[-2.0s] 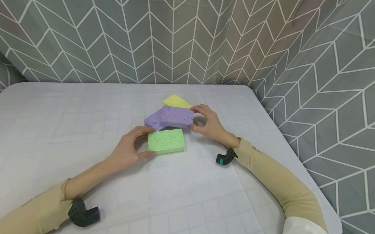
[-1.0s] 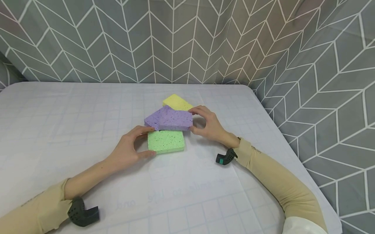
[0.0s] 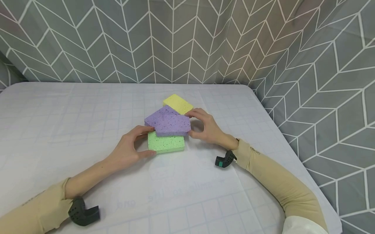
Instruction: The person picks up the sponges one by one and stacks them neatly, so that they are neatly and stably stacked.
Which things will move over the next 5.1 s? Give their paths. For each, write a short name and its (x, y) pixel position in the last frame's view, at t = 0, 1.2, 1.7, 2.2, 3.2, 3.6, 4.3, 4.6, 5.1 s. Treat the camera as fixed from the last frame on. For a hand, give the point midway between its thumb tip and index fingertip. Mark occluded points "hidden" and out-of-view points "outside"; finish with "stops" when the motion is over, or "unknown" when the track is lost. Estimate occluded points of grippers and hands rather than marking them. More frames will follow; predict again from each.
purple sponge: (173, 125) (172, 130) (172, 131) (172, 133) (172, 135) (171, 135) (169, 136) stops
right hand: (185, 124) (184, 128) (184, 128) (184, 130) (185, 132) (184, 133) (182, 134) stops

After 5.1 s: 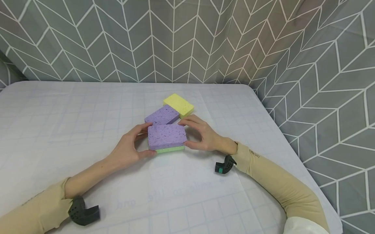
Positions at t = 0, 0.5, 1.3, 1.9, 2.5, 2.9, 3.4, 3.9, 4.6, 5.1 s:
right hand: (180, 134) (180, 134) (180, 134) (178, 133) (176, 134) (175, 133) (175, 132) (175, 133) (175, 131) (177, 127)

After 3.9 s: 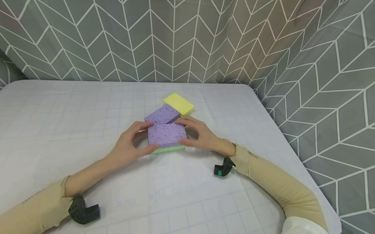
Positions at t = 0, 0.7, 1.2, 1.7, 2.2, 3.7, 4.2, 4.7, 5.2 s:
right hand: (175, 132) (175, 131) (177, 126) (182, 120) (186, 115) (186, 113) (188, 111) stops

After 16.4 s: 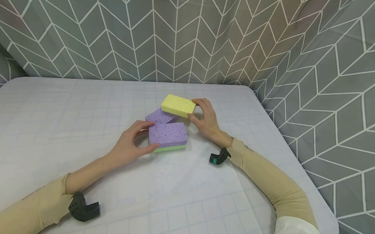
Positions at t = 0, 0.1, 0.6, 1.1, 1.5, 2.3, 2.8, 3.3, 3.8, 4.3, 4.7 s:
yellow sponge: (179, 105) (179, 106) (178, 106) (178, 107) (177, 109) (176, 112) (176, 113) (176, 113) stops
right hand: (189, 107) (189, 107) (189, 108) (189, 108) (189, 110) (187, 111) (187, 112) stops

